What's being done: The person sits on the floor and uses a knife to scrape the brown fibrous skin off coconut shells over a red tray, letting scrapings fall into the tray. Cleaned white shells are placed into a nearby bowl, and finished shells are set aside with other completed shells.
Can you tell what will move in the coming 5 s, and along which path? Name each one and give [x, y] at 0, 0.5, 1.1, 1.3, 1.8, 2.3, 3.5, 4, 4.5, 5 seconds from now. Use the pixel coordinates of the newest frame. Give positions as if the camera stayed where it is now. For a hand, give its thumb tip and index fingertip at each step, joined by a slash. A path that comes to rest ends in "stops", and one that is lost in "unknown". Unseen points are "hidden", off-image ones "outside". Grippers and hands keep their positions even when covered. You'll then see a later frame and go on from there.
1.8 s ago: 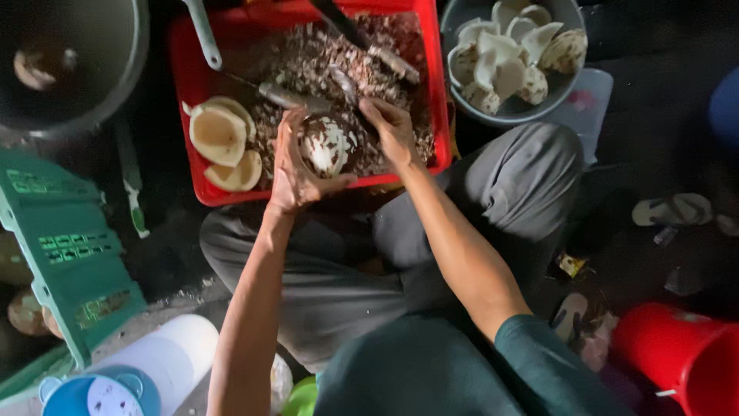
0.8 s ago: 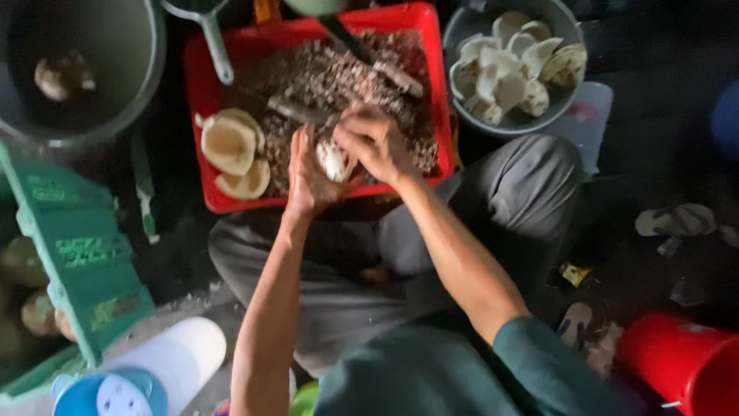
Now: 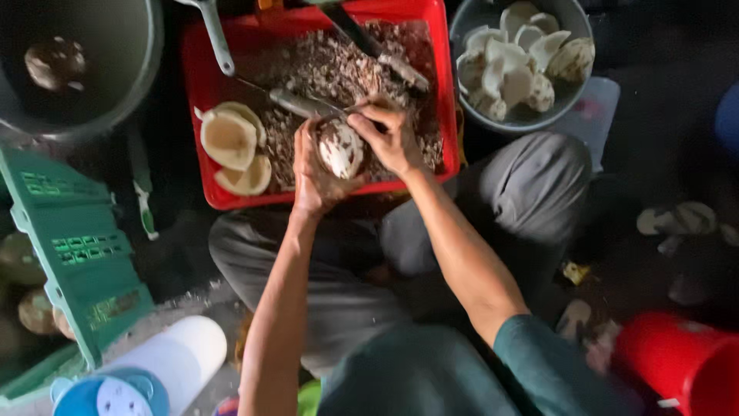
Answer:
small metal peeling knife: [329, 107] [356, 97] [331, 110] [337, 109] [351, 111] [352, 100] [334, 113] [353, 111] [330, 131] [385, 83]
left hand: [368, 176]/[316, 121] [376, 174]/[307, 118] [366, 169]/[322, 115] [364, 164]/[318, 110] [366, 165]/[319, 112] [368, 170]/[310, 116] [358, 153]/[316, 116] [349, 146]/[312, 118] [356, 154]/[308, 117] [358, 179]/[326, 106]
right hand: [352, 134]/[354, 136] [376, 116]/[370, 111] [349, 126]/[345, 120] [353, 126]/[350, 115] [366, 126]/[362, 129] [371, 121]/[365, 117] [349, 130]/[347, 126] [360, 135]/[359, 132] [355, 137]/[355, 132] [393, 105]/[391, 98]

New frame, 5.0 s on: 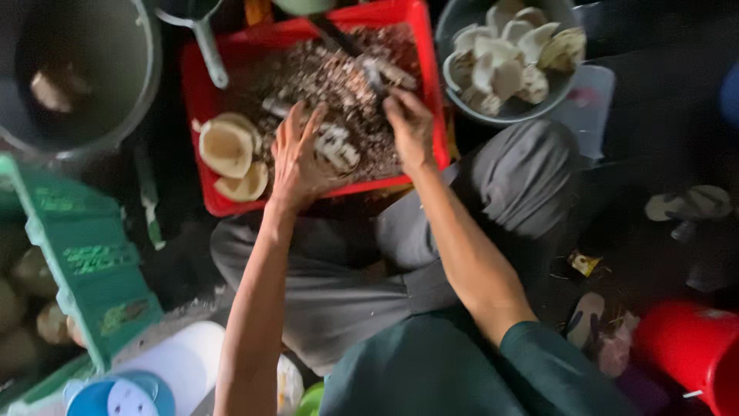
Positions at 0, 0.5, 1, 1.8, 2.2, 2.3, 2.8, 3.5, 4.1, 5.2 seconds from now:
partly peeled round coconut: [335, 150] [330, 143] [334, 142] [326, 139] [323, 130] [327, 136] [333, 129] [332, 126] [328, 120] [332, 128]
small metal peeling knife: [375, 82] [304, 101] [319, 109] [320, 120] [325, 86] [345, 99] [317, 99] [327, 90] [350, 83] [327, 98]
left hand: [355, 178]/[317, 107] [357, 161]/[311, 113] [358, 159]/[315, 113] [356, 151]/[307, 111] [351, 148]/[299, 102] [352, 149]/[298, 104] [353, 146]/[308, 102] [356, 145]/[307, 103] [358, 137]/[306, 99] [362, 146]/[310, 97]
right hand: [384, 103]/[383, 96] [327, 119]/[328, 117] [334, 128]/[334, 123] [338, 127]/[339, 120] [348, 121]/[347, 120] [357, 115]/[354, 113] [333, 121]/[331, 111] [335, 116]/[335, 110] [364, 107]/[365, 115] [342, 113]/[341, 110]

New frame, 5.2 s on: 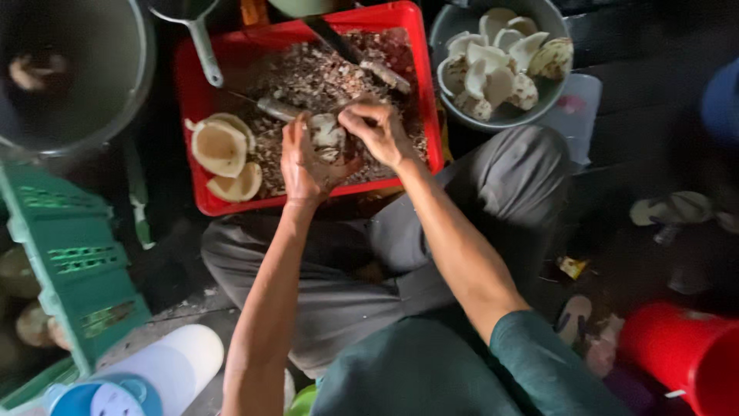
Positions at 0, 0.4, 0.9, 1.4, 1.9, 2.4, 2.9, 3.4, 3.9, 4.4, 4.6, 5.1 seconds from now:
partly peeled round coconut: [329, 139] [325, 143] [302, 139] [302, 139] [327, 145] [326, 142] [328, 130] [332, 105] [320, 89] [324, 54] [318, 80] [315, 75]
small metal peeling knife: [324, 110] [328, 103] [332, 95] [339, 82] [332, 86] [325, 91] [317, 96] [324, 73] [352, 36] [300, 14] [306, 17] [321, 25]
left hand: [357, 156]/[308, 109] [353, 159]/[307, 113] [407, 173]/[377, 136] [521, 78]/[555, 23] [351, 167]/[313, 108] [351, 164]/[305, 107] [349, 153]/[304, 101] [358, 138]/[312, 83] [355, 121]/[295, 64] [356, 85]/[303, 32] [355, 81]/[297, 35] [350, 84]/[299, 44]
right hand: [338, 124]/[337, 122] [341, 123]/[344, 120] [363, 117]/[362, 125] [365, 112]/[361, 115] [348, 125]/[342, 120] [350, 127]/[347, 127] [337, 115]/[343, 117] [345, 100]/[343, 102] [374, 64]/[371, 68] [324, 35]/[323, 34] [328, 49]/[328, 41] [325, 62]/[325, 52]

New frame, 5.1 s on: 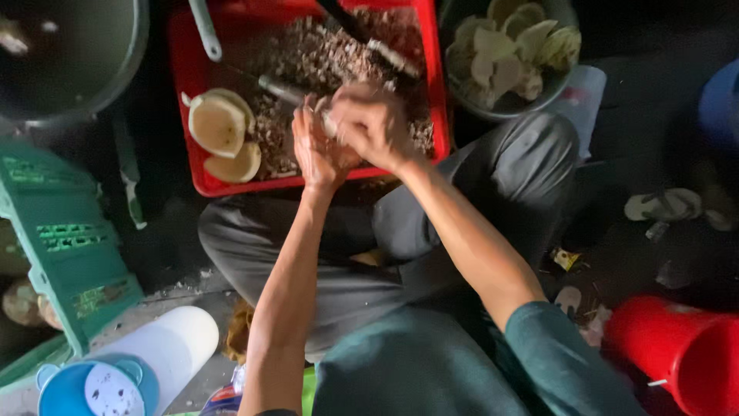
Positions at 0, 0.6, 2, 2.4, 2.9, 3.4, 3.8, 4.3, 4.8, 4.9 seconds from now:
partly peeled round coconut: [329, 125] [344, 120] [328, 125] [322, 120] [316, 124] [323, 131] [323, 141] [317, 137] [323, 134] [324, 134]
small metal peeling knife: [335, 82] [351, 92] hidden [321, 84] [344, 86] [338, 105] [343, 98] [349, 88] [355, 80] [351, 81]
left hand: [358, 126]/[315, 93] [363, 130]/[321, 92] [356, 142]/[314, 98] [351, 139]/[302, 94] [340, 138]/[303, 101] [348, 155]/[297, 96] [349, 151]/[300, 97] [351, 144]/[295, 94] [355, 152]/[281, 113] [355, 154]/[282, 110]
right hand: [338, 116]/[339, 106] [355, 107]/[353, 108] [321, 105]/[320, 103] [337, 109]/[336, 110] [362, 106]/[354, 101] [344, 118]/[341, 116] [335, 106]/[331, 105] [338, 117]/[335, 107] [368, 100]/[365, 97] [363, 103]/[359, 102]

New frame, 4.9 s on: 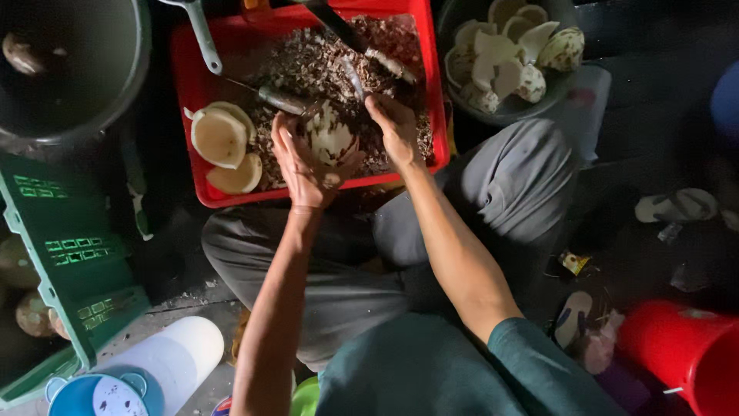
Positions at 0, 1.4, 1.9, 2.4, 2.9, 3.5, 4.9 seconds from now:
partly peeled round coconut: [329, 134] [316, 130] [320, 124] [321, 120] [318, 119] [332, 125] [319, 111]
small metal peeling knife: [354, 81] [336, 91] [316, 87] [317, 89] [292, 79] [357, 65] [315, 68]
left hand: [360, 153]/[287, 111] [343, 144]/[299, 109] [349, 151]/[297, 104] [324, 144]/[289, 94] [344, 143]/[295, 93] [344, 148]/[306, 82] [333, 134]/[292, 83]
right hand: [367, 102]/[363, 101] [347, 109]/[354, 123] [336, 119]/[336, 119] [332, 116]/[330, 111] [324, 106]/[323, 100] [369, 90]/[363, 83] [331, 102]/[332, 103]

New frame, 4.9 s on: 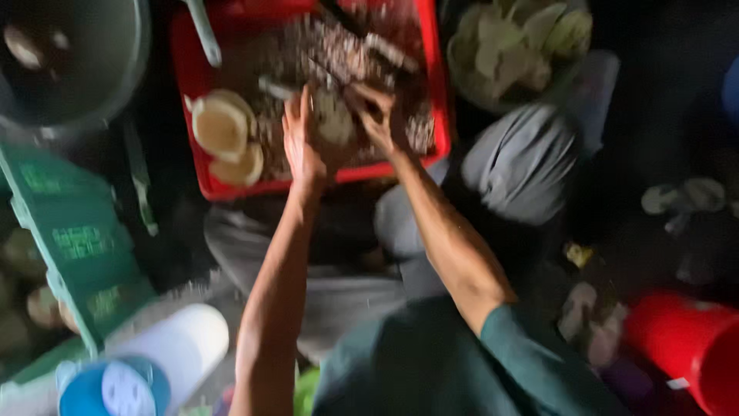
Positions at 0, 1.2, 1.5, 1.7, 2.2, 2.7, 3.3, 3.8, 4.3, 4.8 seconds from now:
partly peeled round coconut: [333, 119] [333, 93] [331, 76] [334, 66] [342, 34] [349, 8] outside outside outside outside
small metal peeling knife: [329, 75] [320, 51] [341, 37] [343, 27] outside outside outside outside outside outside
left hand: [347, 142]/[305, 91] [359, 117]/[302, 61] [363, 86]/[300, 31] [372, 83]/[295, 20] [364, 73]/outside [378, 48]/outside outside outside outside outside
right hand: [346, 110]/[346, 110] [342, 80]/[343, 75] [352, 60]/[351, 61] [360, 60]/[358, 68] [347, 7]/outside outside outside outside outside outside

